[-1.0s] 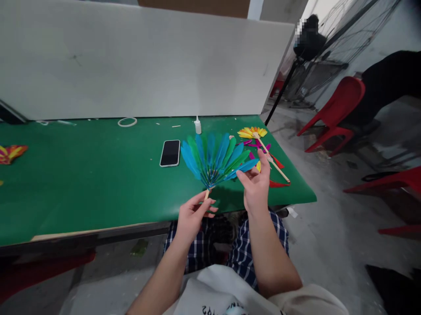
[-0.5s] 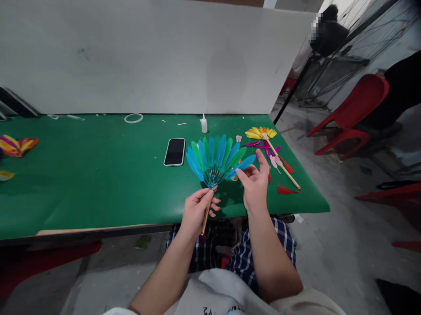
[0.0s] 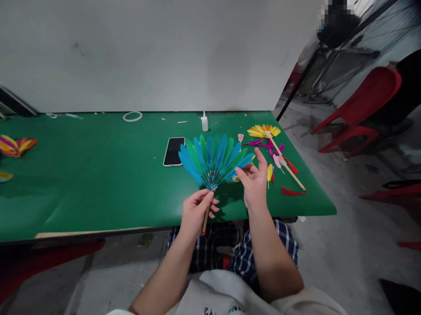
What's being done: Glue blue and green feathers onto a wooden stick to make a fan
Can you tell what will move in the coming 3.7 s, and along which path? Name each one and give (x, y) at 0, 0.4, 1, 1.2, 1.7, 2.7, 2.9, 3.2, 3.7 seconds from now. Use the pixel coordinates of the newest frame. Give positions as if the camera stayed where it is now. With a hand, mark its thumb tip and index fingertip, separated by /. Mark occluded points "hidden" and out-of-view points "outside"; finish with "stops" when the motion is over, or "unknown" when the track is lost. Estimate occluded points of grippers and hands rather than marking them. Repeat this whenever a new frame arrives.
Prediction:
blue and green feather fan: (213, 168) (216, 170) (216, 171) (217, 172) (216, 172) (205, 165) (205, 165) (203, 164) (199, 164)
left hand: (214, 193)/(214, 192) (216, 195)/(214, 194) (216, 197)/(214, 195) (216, 197)/(214, 195) (216, 198)/(213, 196) (201, 193)/(209, 199) (201, 194)/(208, 199) (199, 192)/(205, 197) (197, 193)/(203, 199)
right hand: (238, 168)/(257, 149) (238, 168)/(255, 151) (237, 168)/(252, 151) (237, 168)/(252, 151) (237, 169)/(251, 152) (230, 197)/(224, 195) (222, 203)/(217, 204) (216, 209)/(212, 210) (215, 210)/(210, 211)

